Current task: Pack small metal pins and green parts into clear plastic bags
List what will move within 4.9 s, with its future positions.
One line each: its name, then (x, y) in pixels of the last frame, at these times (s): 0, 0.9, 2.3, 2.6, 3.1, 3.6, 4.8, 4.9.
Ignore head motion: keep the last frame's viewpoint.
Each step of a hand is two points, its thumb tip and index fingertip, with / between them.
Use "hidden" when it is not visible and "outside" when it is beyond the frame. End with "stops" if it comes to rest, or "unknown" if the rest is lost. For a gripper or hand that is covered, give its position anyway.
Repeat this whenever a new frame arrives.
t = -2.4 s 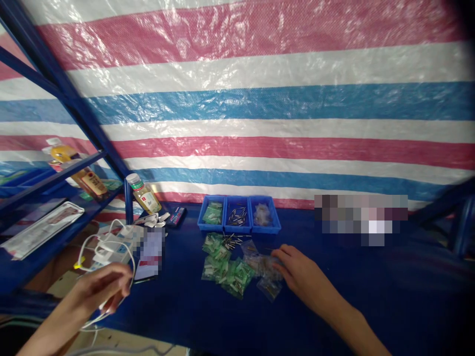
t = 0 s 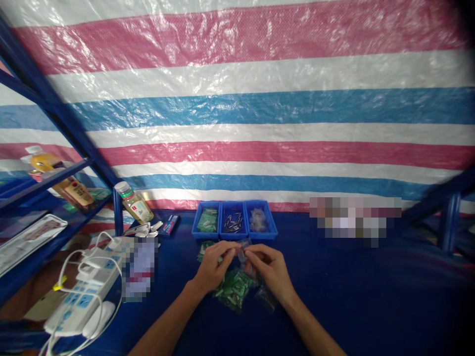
left hand: (235, 253)/(240, 246) (236, 255)/(241, 251) (233, 256)/(240, 253) (237, 257)/(238, 251) (237, 256)/(240, 257) (236, 256)/(239, 252) (232, 252)/(234, 246) (231, 252)/(234, 246)
right hand: (247, 254)/(244, 251) (248, 255)/(243, 249) (250, 254)/(246, 252) (247, 256)/(246, 250) (246, 260)/(246, 259) (250, 254)/(251, 243) (253, 250)/(252, 250) (252, 253)/(252, 255)

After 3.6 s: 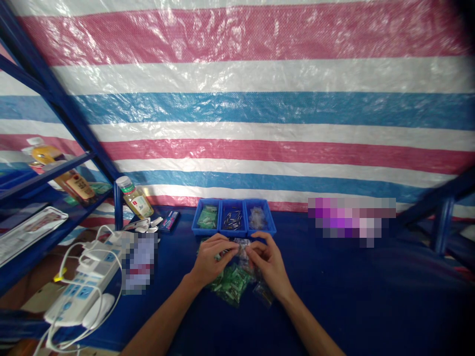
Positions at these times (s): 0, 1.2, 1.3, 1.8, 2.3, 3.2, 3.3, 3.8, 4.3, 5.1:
left hand: (235, 252)/(239, 248) (231, 248)/(234, 242) (231, 247)/(234, 242) (230, 247)/(234, 243) (230, 245)/(234, 241) (228, 246)/(229, 245) (228, 245)/(229, 243) (233, 250)/(237, 246) (235, 252)/(240, 248) (234, 250)/(238, 241)
right hand: (249, 249)/(251, 239) (252, 246)/(251, 246) (251, 249)/(250, 251) (255, 243)/(251, 235) (246, 255)/(243, 255) (249, 244)/(245, 246) stops

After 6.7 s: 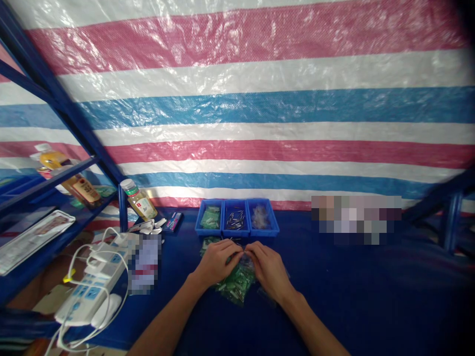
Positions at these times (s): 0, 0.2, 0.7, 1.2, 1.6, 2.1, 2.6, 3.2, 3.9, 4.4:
left hand: (241, 254)/(243, 256) (240, 253)/(242, 255) (240, 253)/(241, 254) (240, 252)/(241, 254) (239, 252)/(241, 253) (239, 252)/(240, 253) (241, 256)/(244, 257) (242, 255)/(245, 254) (240, 253)/(238, 255) (234, 245)/(234, 248)

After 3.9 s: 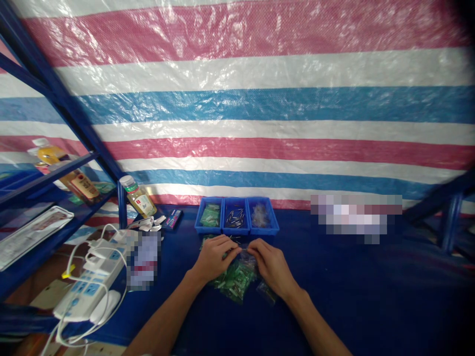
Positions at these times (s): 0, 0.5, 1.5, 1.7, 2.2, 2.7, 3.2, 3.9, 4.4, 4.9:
small clear plastic bag: (246, 257) (243, 254) (247, 256) (247, 256) (247, 256) (246, 253) (245, 254) (244, 249) stops
left hand: (240, 250)/(238, 253) (234, 243)/(234, 246) (228, 237)/(229, 239) (229, 238)/(230, 240) (235, 244)/(236, 246) (241, 253)/(241, 248) (241, 253)/(239, 253) (240, 252)/(242, 239) (236, 248)/(245, 246) (239, 249)/(244, 246)
right hand: (251, 250)/(248, 256) (251, 252)/(249, 258) (249, 251)/(245, 233) (251, 246)/(248, 244) (250, 256)/(248, 248) (249, 251)/(250, 252) (247, 251)/(246, 251) (247, 249)/(249, 251) (249, 248)/(251, 241) (249, 248)/(244, 244)

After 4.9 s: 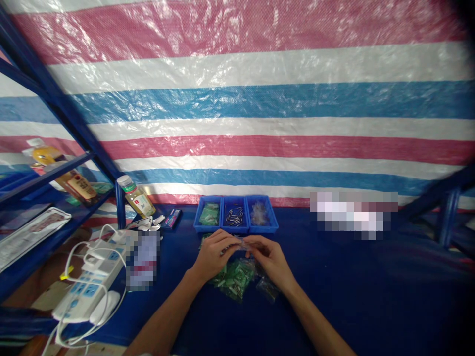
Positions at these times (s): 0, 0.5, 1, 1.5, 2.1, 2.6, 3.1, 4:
right hand: (249, 247)/(244, 243) (246, 247)/(246, 249) (248, 246)/(246, 247) (248, 246)/(248, 250) (248, 245)/(247, 249) (250, 246)/(250, 253) (245, 247)/(244, 250) (246, 247)/(246, 247)

